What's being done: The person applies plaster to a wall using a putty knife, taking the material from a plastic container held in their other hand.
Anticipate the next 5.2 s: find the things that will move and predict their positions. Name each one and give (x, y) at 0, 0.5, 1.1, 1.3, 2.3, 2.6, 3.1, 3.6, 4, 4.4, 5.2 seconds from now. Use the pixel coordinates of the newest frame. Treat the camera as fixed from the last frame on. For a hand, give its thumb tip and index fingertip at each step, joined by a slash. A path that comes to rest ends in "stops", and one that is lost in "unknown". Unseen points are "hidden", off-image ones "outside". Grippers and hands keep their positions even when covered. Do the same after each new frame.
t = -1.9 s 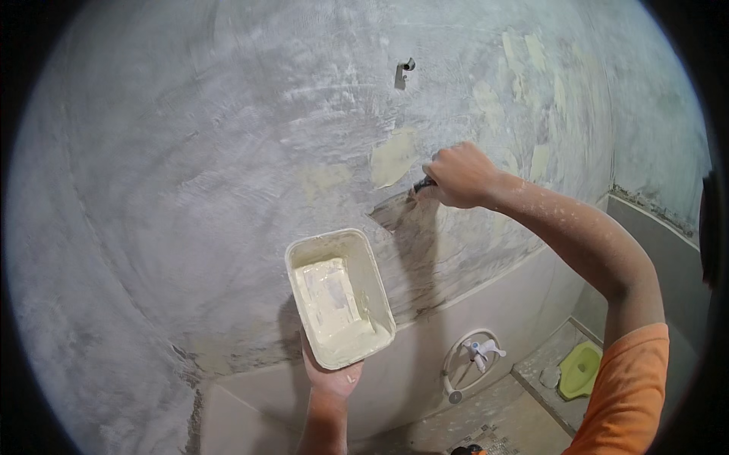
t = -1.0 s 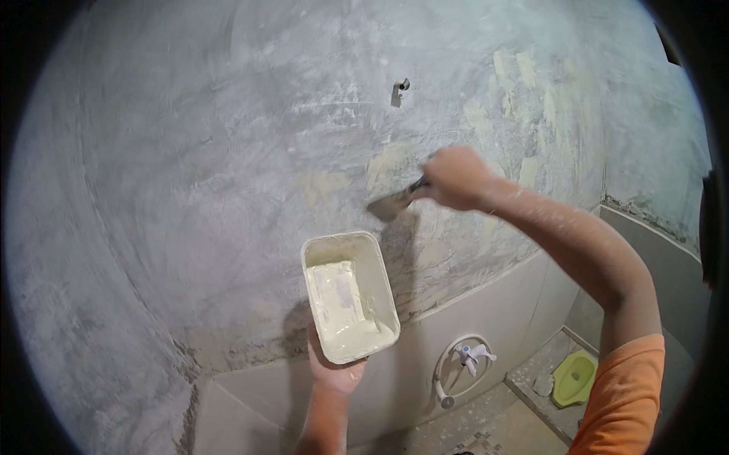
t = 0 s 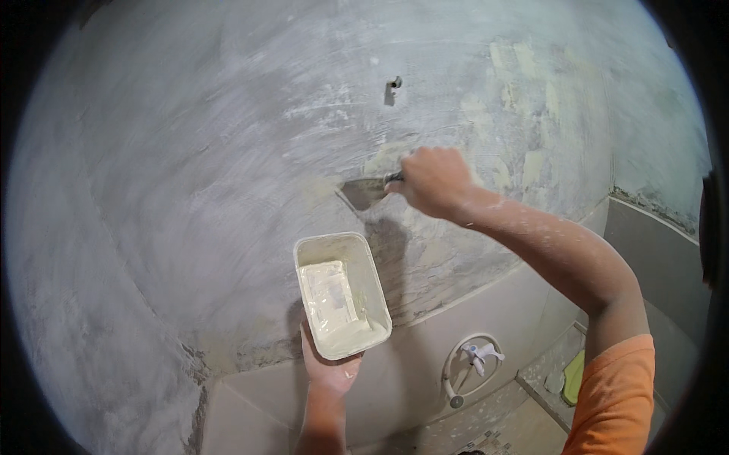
white plastic plaster container: (342, 296) (324, 302) (342, 317) (333, 329) (291, 360) (274, 398) (223, 448) (229, 443) (252, 442) (265, 448) (270, 432)
putty knife with black and red handle: (376, 188) (444, 122) (457, 125) (461, 108) (419, 144) (318, 377) outside (318, 443) outside outside (299, 443)
left hand: (307, 317)/(329, 298) (294, 325)/(312, 306) (304, 338)/(324, 317) (298, 352)/(316, 331) (263, 387)/(279, 364) (251, 422)/(263, 400) outside/(219, 452) outside/(225, 446) outside/(241, 439) outside/(249, 445) (249, 446)/(263, 432)
right hand: (391, 189)/(421, 181) (455, 124)/(489, 133) (467, 126)/(494, 129) (477, 112)/(509, 115) (442, 149)/(476, 156) (336, 382)/(349, 389) outside outside outside outside (315, 447)/(315, 454)

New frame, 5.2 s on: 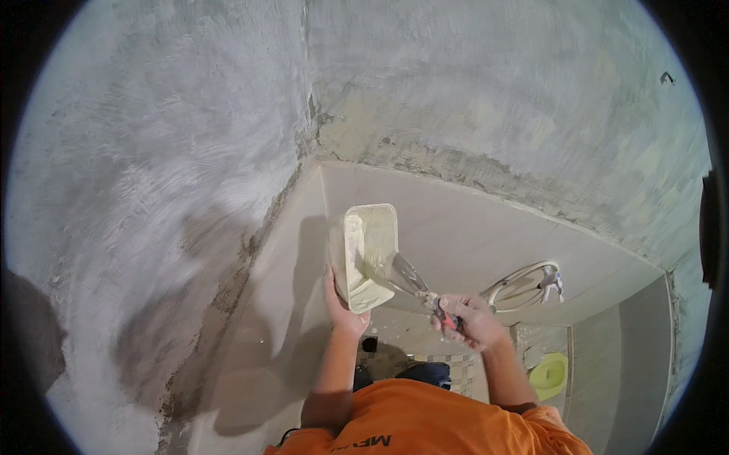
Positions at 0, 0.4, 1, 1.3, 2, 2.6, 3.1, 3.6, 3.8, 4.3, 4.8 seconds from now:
white plastic plaster container: (364, 257) (383, 246) (427, 159) (458, 122) (428, 142) (434, 143) (427, 152) (413, 185) (391, 198) (328, 232) (330, 230)
putty knife with black and red handle: (417, 287) (452, 277) (553, 106) (533, 74) (572, 63) (580, 21) (543, 79) (591, 23) (505, 101) (400, 242) (386, 270)
left hand: (326, 269)/(348, 254) (344, 261)/(364, 248) (371, 177)/(405, 159) (411, 138)/(445, 125) (382, 160)/(407, 145) (394, 153)/(416, 142) (382, 169)/(405, 154) (365, 205)/(387, 186) (348, 229)/(369, 205) (287, 262)/(307, 233) (280, 264)/(317, 228)
right hand: (443, 299)/(429, 307) (477, 290)/(453, 306) (571, 123)/(582, 141) (558, 78)/(578, 79) (598, 67)/(614, 72) (596, 18)/(616, 18) (559, 82)/(577, 77) (603, 30)/(625, 41) (540, 107)/(565, 105) (423, 275)/(428, 266) (416, 305)/(413, 295)

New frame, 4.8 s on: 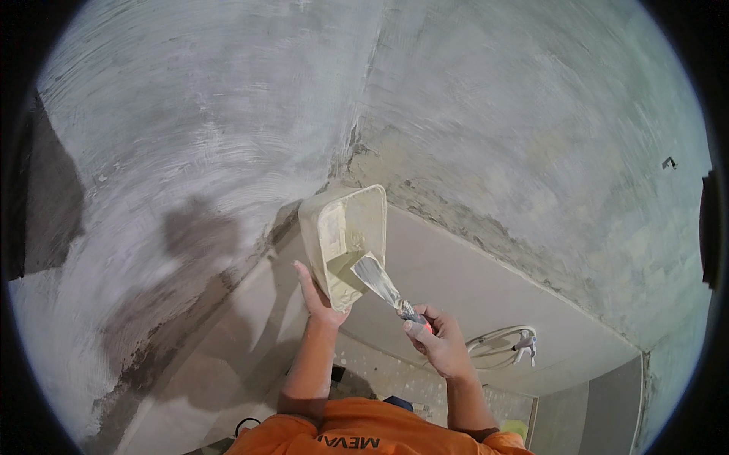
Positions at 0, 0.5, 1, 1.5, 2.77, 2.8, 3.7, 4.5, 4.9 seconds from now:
white plastic plaster container: (344, 245) (348, 253) (336, 264) (343, 264) (358, 274) (359, 271) (380, 259) (365, 251) (417, 209)
putty knife with black and red handle: (385, 290) (383, 303) (380, 302) (370, 317) (404, 322) (406, 321) (395, 323) (417, 306) (528, 189)
left hand: (292, 261)/(332, 240) (301, 274)/(334, 254) (296, 284)/(322, 266) (307, 276)/(328, 263) (335, 272)/(346, 274) (333, 270)/(345, 273) (356, 262)/(357, 253) (345, 265)/(342, 252) (373, 217)/(402, 214)
right hand: (405, 326)/(403, 318) (407, 336)/(405, 329) (401, 332)/(403, 322) (396, 345)/(400, 331) (426, 339)/(423, 350) (428, 338)/(424, 349) (410, 343)/(401, 355) (436, 323)/(417, 338) (535, 215)/(535, 225)

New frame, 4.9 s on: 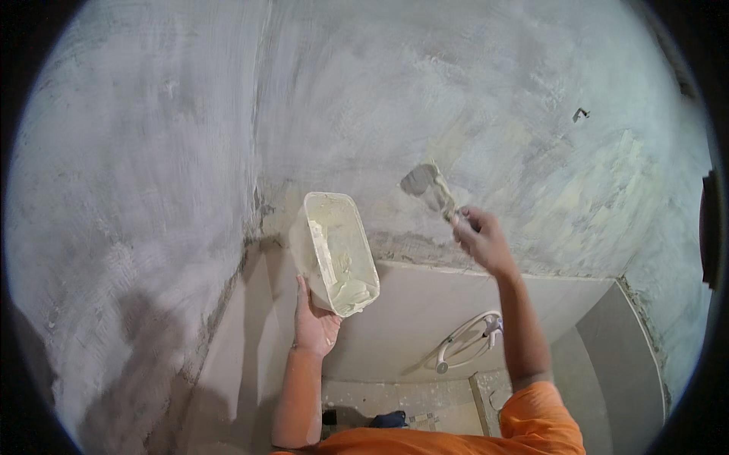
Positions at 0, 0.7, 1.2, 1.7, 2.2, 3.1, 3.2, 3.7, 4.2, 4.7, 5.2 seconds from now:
white plastic plaster container: (335, 254) (342, 211) (334, 210) (323, 213) (338, 215) (335, 239) (337, 247) (326, 248) (356, 247) (359, 273) (331, 297)
putty knife with black and red handle: (437, 198) (502, 92) (425, 118) (479, 70) (545, 103) (453, 109) (493, 89) (406, 132) (524, 73) (497, 125) (441, 255)
left hand: (295, 277)/(323, 262) (305, 235)/(330, 224) (299, 231)/(322, 221) (290, 234)/(312, 226) (303, 235)/(324, 227) (305, 259)/(322, 251) (303, 263)/(323, 255) (292, 269)/(313, 257) (328, 263)/(346, 256) (328, 290)/(345, 282) (298, 313)/(313, 303)
right hand: (452, 220)/(455, 228) (518, 104)/(542, 100) (438, 119)/(465, 107) (490, 76)/(518, 77) (559, 110)/(584, 121) (467, 109)/(489, 101) (507, 90)/(531, 88) (437, 131)/(447, 132) (539, 76)/(564, 86) (509, 144)/(524, 166) (440, 269)/(436, 291)

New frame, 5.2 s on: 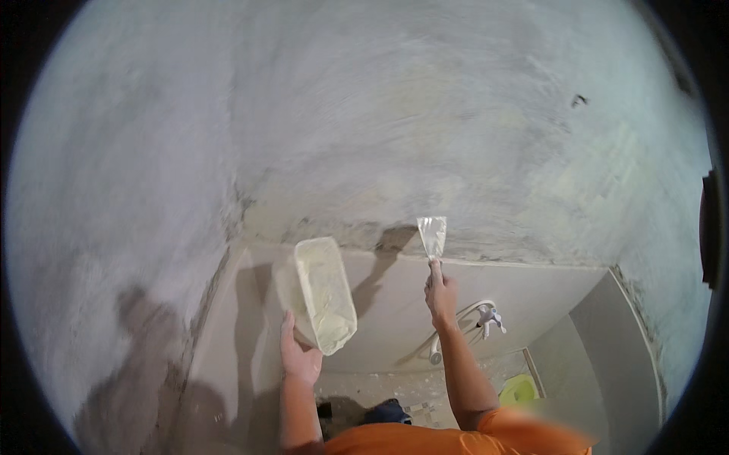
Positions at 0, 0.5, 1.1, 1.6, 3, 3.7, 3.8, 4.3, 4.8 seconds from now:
white plastic plaster container: (319, 295) (301, 311) (280, 320) (294, 320) (303, 320) (315, 329) (313, 327) (303, 308) (287, 300)
putty knife with black and red handle: (434, 247) (346, 328) (363, 361) (353, 362) (344, 362) (340, 359) (341, 359) (380, 270) (408, 226)
left hand: (284, 314)/(300, 301) (263, 324)/(285, 309) (240, 334)/(261, 313) (252, 334)/(272, 316) (265, 333)/(281, 318) (281, 332)/(288, 331) (277, 333)/(287, 328) (270, 329)/(292, 313) (262, 336)/(275, 310)
right hand: (433, 261)/(429, 284) (373, 348)/(369, 332) (378, 372)/(371, 353) (385, 370)/(382, 366) (372, 379)/(366, 364) (367, 346)/(360, 347) (369, 346)/(362, 348) (404, 290)/(384, 298) (419, 251)/(408, 252)

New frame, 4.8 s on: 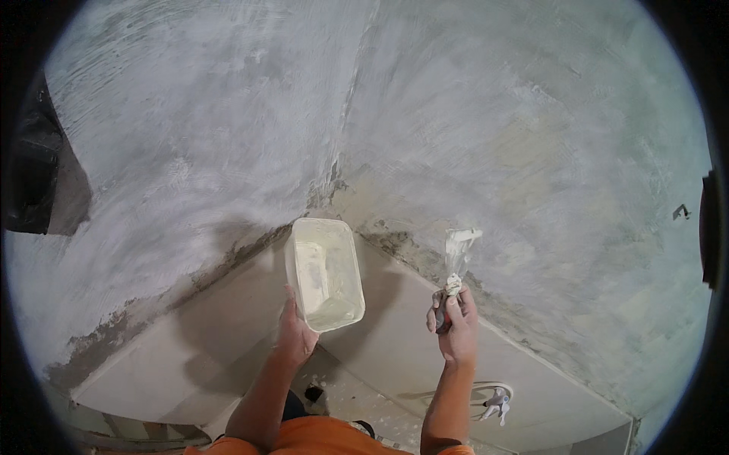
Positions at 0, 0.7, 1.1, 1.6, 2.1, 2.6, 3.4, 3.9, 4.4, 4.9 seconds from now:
white plastic plaster container: (325, 274) (363, 172) (349, 157) (354, 160) (353, 161) (352, 158) (346, 151) (344, 150) (342, 145) (345, 150)
putty knife with black and red handle: (457, 265) (488, 157) (469, 101) (520, 66) (446, 155) (441, 178) (438, 194) (439, 202) (433, 173) (431, 247)
left hand: (286, 287)/(312, 277) (328, 146)/(361, 160) (319, 138)/(352, 141) (320, 149)/(351, 156) (322, 151)/(353, 157) (321, 154)/(345, 158) (319, 150)/(344, 154) (316, 153)/(339, 154) (313, 145)/(340, 148) (314, 151)/(339, 153)
right hand: (454, 292)/(445, 289) (515, 170)/(524, 174) (497, 104)/(522, 120) (541, 85)/(568, 106) (444, 177)/(448, 203) (435, 201)/(427, 220) (428, 213)/(417, 229) (430, 225)/(421, 238) (432, 195)/(414, 203) (427, 267)/(413, 277)

